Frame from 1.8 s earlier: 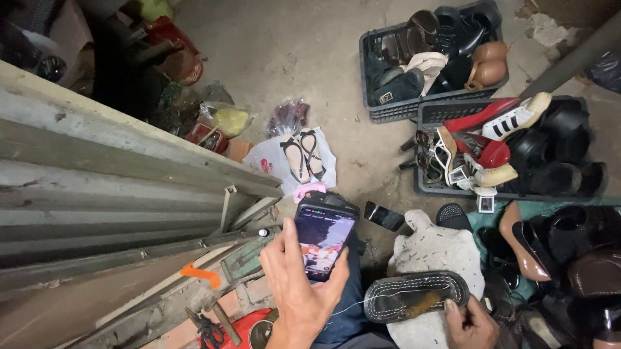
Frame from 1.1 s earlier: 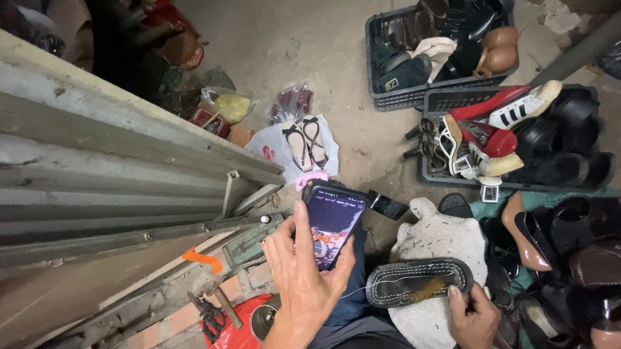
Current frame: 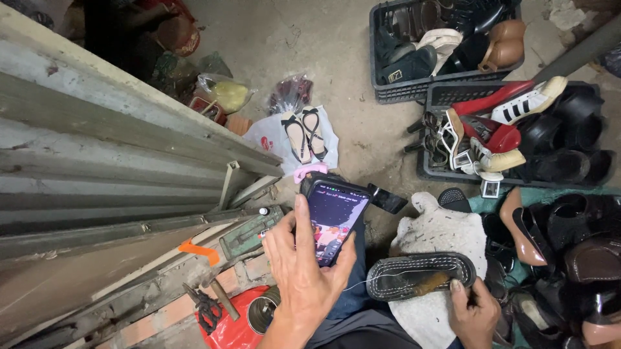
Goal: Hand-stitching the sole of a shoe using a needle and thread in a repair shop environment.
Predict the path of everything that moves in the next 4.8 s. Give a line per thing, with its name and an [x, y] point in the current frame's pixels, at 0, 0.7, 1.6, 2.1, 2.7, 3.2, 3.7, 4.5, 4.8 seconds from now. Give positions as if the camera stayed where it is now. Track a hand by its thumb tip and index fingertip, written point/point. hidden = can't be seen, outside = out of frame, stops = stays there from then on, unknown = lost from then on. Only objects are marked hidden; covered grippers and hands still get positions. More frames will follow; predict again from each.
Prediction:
black smartphone: [335, 221] [273, 249] [240, 261] [245, 260] [244, 260] [238, 262] stops
black shoe with white stitching: [421, 275] [432, 278] [439, 274] [438, 271] [438, 270] [434, 270] [428, 272] [411, 274] [407, 275]
wooden-handled stitching awl: [434, 282] [457, 288] [476, 281] [474, 275] [474, 273] [468, 277] [460, 279] hidden hidden
left hand: [352, 232]/[299, 201] [287, 261]/[255, 247] [254, 260]/[230, 265] [259, 257]/[233, 264] [261, 258]/[229, 263] [279, 273]/[262, 265] [339, 282]/[315, 244] [426, 288]/[436, 287] [419, 270]/[423, 274]
right hand: [456, 284]/[457, 287] [475, 287]/[474, 278] [484, 279]/[474, 288] [484, 274]/[474, 282] [485, 275]/[475, 285] [479, 273]/[472, 290] [470, 278]/[472, 298] [523, 286]/[510, 299] [500, 283]/[507, 280]

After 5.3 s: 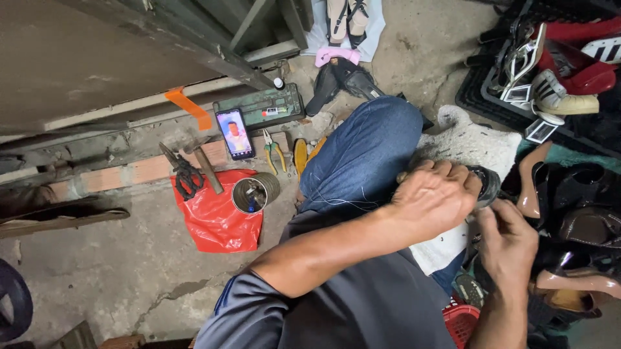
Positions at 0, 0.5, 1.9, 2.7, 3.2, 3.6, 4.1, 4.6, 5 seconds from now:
black shoe with white stitching: [446, 187] [443, 188] [431, 185] [426, 181] [425, 179] [427, 173] [443, 175] [456, 181] [453, 183]
white thread: [351, 203] [353, 202] [435, 166] [443, 174] [440, 163] [441, 166] [460, 171] [461, 181] [456, 182]
left hand: [459, 196]/[466, 179] [467, 201]/[474, 189] [450, 180]/[406, 173] [427, 181]/[439, 152] [432, 174]/[437, 175] [435, 188]/[417, 195] [448, 187]/[429, 185] [437, 186]/[443, 184] [445, 188]/[458, 169]
right hand: [484, 207]/[480, 207] [528, 208]/[525, 205] [473, 198]/[476, 168] [503, 246]/[502, 241] [506, 211]/[560, 168] [443, 185]/[465, 149] [469, 187]/[487, 159] [481, 194]/[502, 161] [484, 197]/[500, 164]

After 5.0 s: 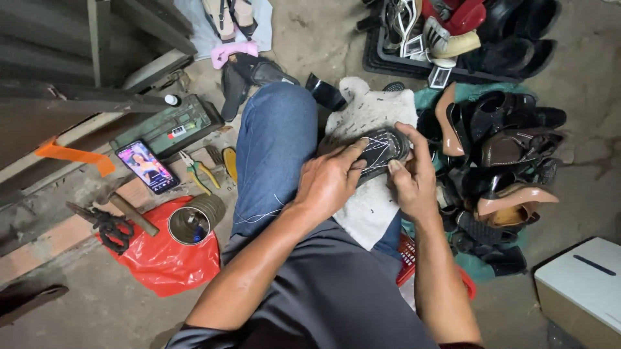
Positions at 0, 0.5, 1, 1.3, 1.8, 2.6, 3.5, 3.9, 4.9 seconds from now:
wooden-handled stitching awl: hidden hidden hidden hidden hidden [213, 204] [371, 193] [375, 198] [378, 193]
white thread: [376, 150] [380, 146] [385, 147] [379, 168] [328, 186] [294, 186] [284, 193] stops
left hand: [360, 164]/[368, 141] [368, 156]/[368, 149] [380, 162]/[378, 163] [375, 212]/[367, 211] [319, 255]/[319, 261] [213, 208]/[209, 184] [359, 189]/[375, 164] [362, 193]/[383, 163] [373, 188]/[391, 162]
right hand: [396, 162]/[402, 125] [397, 162]/[402, 129] [398, 163]/[403, 128] [400, 165]/[402, 128] [399, 162]/[404, 129] [398, 168]/[403, 132] [426, 174]/[428, 161] [405, 158]/[403, 152] [401, 171]/[399, 163]

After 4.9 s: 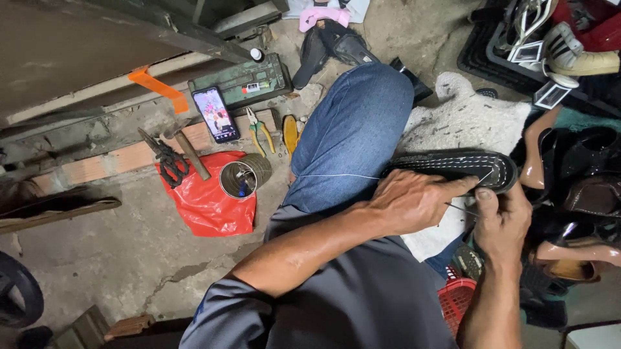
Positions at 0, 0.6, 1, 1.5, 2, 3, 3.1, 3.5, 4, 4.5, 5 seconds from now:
black shoe with white stitching: [451, 172] [450, 171] [435, 181] [461, 174] [465, 172] [451, 157] [451, 156] [451, 156] [443, 153] [436, 152] [435, 157]
wooden-handled stitching awl: [450, 205] [443, 205] [284, 152] hidden hidden [441, 148] [447, 147] [450, 142] [395, 151] [382, 151] [376, 154]
white thread: [344, 175] [341, 175] [372, 167] [368, 169] [374, 167] [338, 172] [339, 172] [336, 173] [350, 173] [341, 175] [335, 175]
left hand: [445, 198]/[477, 176] [432, 198]/[466, 172] [280, 175]/[285, 153] [448, 197]/[474, 192] [451, 189]/[477, 189] [441, 178]/[443, 179] [448, 177]/[451, 173] [449, 171]/[443, 175] [450, 166]/[465, 154] [455, 164]/[462, 150] [445, 173]/[455, 157]
right hand: [485, 189]/[482, 179] [484, 193]/[478, 195] [475, 195]/[473, 191] [478, 197]/[473, 200] [480, 192]/[475, 198] [465, 167]/[479, 193] [467, 163]/[482, 197] [470, 173]/[485, 197] [519, 169]/[531, 170] [522, 188]/[513, 183] [521, 170]/[538, 149]

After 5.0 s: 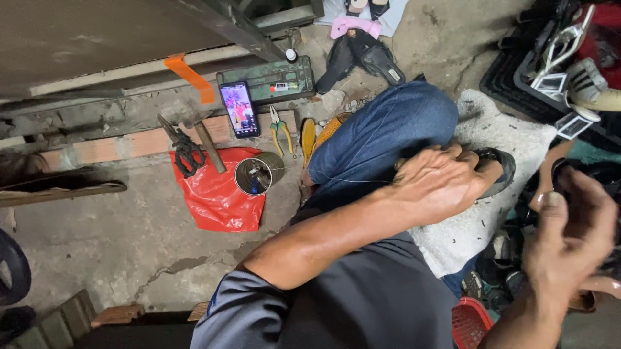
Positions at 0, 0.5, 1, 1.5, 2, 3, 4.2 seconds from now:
black shoe with white stitching: [464, 174] [460, 185] [448, 210] [449, 209] [438, 179] [446, 172] [474, 176]
wooden-handled stitching awl: [404, 165] [396, 174] [390, 175] [384, 176] [379, 167] [371, 150] hidden
white thread: [359, 181] [355, 185] [343, 200] [331, 207] [313, 177] [443, 153] [494, 171]
left hand: [474, 190]/[484, 176] [461, 200]/[475, 185] [452, 218]/[459, 209] [456, 207]/[462, 197] [461, 168]/[446, 152] [390, 150]/[392, 147] [487, 167]/[482, 165]
right hand: [553, 194]/[572, 175] [523, 226]/[521, 222] [497, 226]/[503, 212] [491, 234]/[510, 202] [486, 190]/[480, 159] [577, 248]/[553, 263] [485, 191]/[514, 151]

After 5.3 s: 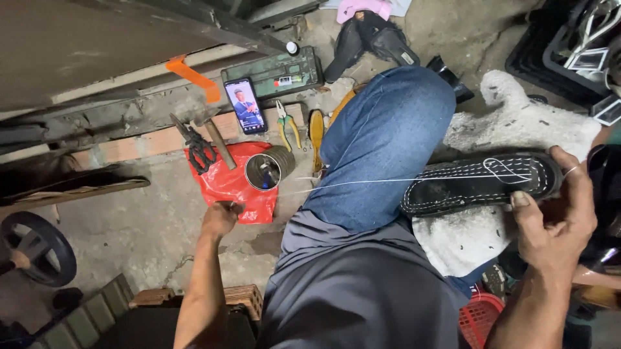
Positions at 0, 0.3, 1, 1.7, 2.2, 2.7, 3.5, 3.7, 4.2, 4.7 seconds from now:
black shoe with white stitching: [479, 183] [481, 183] [495, 180] [494, 179] [493, 180] [492, 181] [493, 188] [503, 189] [508, 185] [508, 184]
wooden-handled stitching awl: [233, 206] [267, 174] [470, 223] [495, 232] [493, 231] [494, 227] hidden hidden hidden hidden
white thread: [388, 180] [389, 178] [385, 182] [383, 181] [376, 180] [378, 179] [485, 181] [504, 186] [389, 183] [388, 182]
left hand: [244, 204]/[239, 215] [261, 185]/[266, 165] [486, 211]/[513, 205] [494, 222]/[536, 199] [491, 222]/[536, 199] [491, 223]/[538, 197] [448, 189]/[471, 165] [477, 207]/[509, 199] [498, 213]/[530, 215] [497, 209]/[533, 212]
right hand: [522, 195]/[556, 153] [523, 193]/[558, 152] [543, 205]/[545, 210] [564, 206]/[589, 176] outside [539, 206]/[544, 235] [515, 207]/[520, 218] [522, 212]/[520, 219] stops

